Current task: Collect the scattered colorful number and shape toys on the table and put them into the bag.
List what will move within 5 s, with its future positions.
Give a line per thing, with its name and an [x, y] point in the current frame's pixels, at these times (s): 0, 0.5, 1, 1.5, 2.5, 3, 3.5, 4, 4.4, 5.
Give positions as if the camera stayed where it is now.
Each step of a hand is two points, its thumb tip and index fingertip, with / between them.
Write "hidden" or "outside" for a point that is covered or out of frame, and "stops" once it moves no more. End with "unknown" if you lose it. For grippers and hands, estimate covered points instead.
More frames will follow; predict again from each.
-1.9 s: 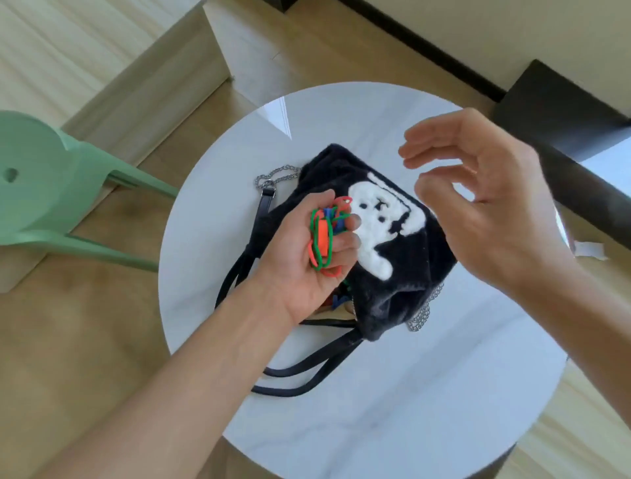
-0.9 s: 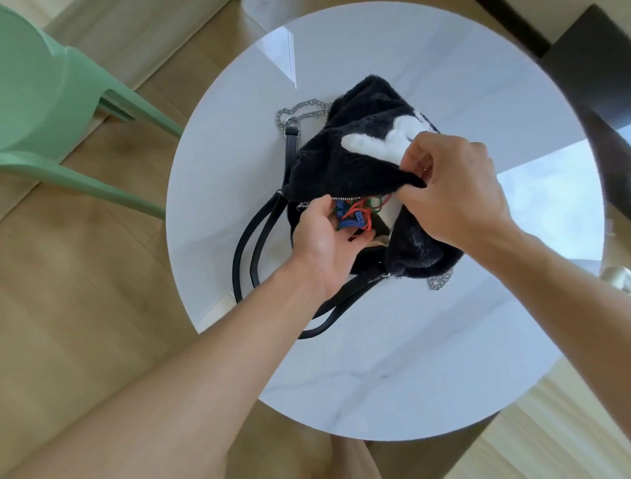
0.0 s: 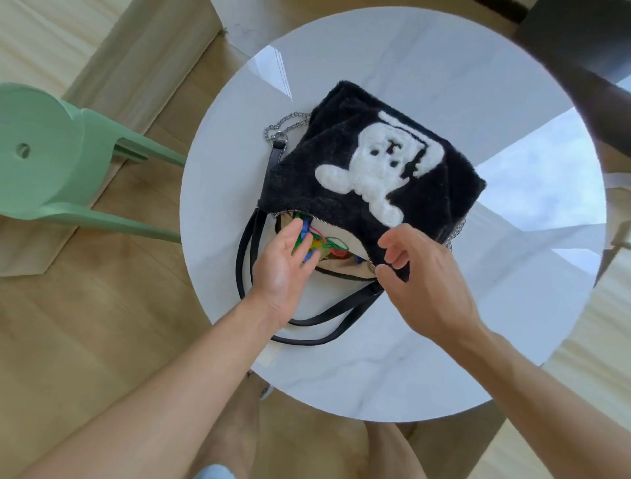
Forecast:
black plush bag with white bear: [373, 178] [373, 178] [369, 184] [360, 182] [367, 189] [359, 191] [363, 191] [367, 192] [362, 193] [360, 196]
bunch of colorful toys and laces: [323, 242] [323, 242] [313, 234] [286, 235] stops
yellow number toy: hidden hidden hidden hidden [253, 282] [268, 266] [287, 247] [282, 216] stops
green number 10 toy: hidden hidden hidden hidden hidden hidden hidden [297, 254] [290, 259] [281, 267]
left hand: [294, 234]/[299, 219] [260, 238]/[272, 237] [294, 226]/[295, 238] [290, 225]/[286, 239] [261, 215]/[266, 200] [287, 260]/[293, 261] [260, 219]/[264, 204] [271, 216]/[270, 207] [272, 210]/[272, 212] [266, 212]/[260, 216]
right hand: [386, 266]/[381, 248] [289, 289]/[307, 282] [296, 259]/[314, 244] [319, 256]/[330, 244] [299, 253]/[296, 249] [259, 287]/[270, 271] [297, 245]/[298, 248] [291, 260]/[292, 252] [257, 229]/[270, 221] [282, 304]/[287, 287]

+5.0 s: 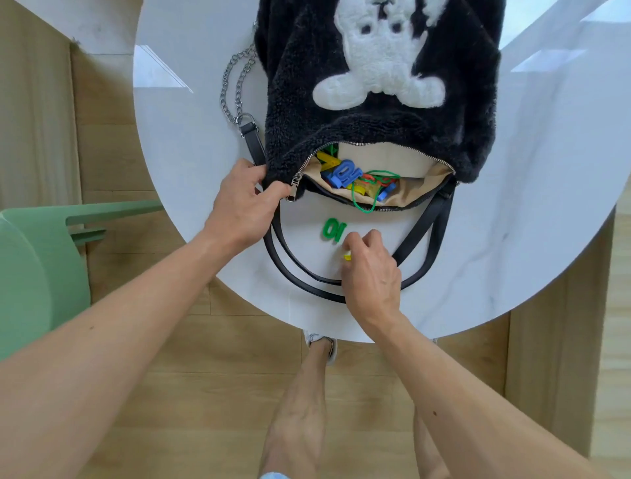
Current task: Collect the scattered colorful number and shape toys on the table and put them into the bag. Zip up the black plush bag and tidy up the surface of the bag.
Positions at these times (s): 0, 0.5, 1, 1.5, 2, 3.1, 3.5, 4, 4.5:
black plush bag with white bear: [381, 91] [380, 91] [378, 82] [381, 84] [383, 81] [386, 78] [389, 75] [387, 75] [392, 71]
left hand: [290, 181]/[282, 192] [291, 178]/[282, 192] [290, 163]/[269, 187] [290, 167]/[275, 191] [291, 164]/[271, 185] [362, 155]/[361, 147] [369, 151]/[367, 141] [371, 147]/[367, 137] [373, 147]/[369, 139]
right hand: [361, 265]/[354, 246] [340, 248]/[332, 224] [324, 138]/[333, 126] [300, 200]/[317, 179] [324, 171]/[315, 175] [383, 186]/[383, 167] [396, 158]/[396, 170] [418, 137]/[413, 140] [374, 176]/[383, 173]

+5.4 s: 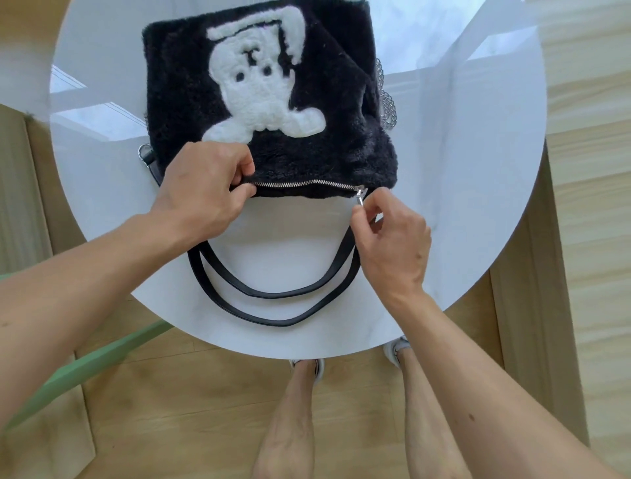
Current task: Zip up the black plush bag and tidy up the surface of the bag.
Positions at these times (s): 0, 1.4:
left hand: [254, 187]/[249, 179] [245, 150]/[240, 126]
right hand: [362, 204]/[370, 219] [354, 193]/[358, 203]

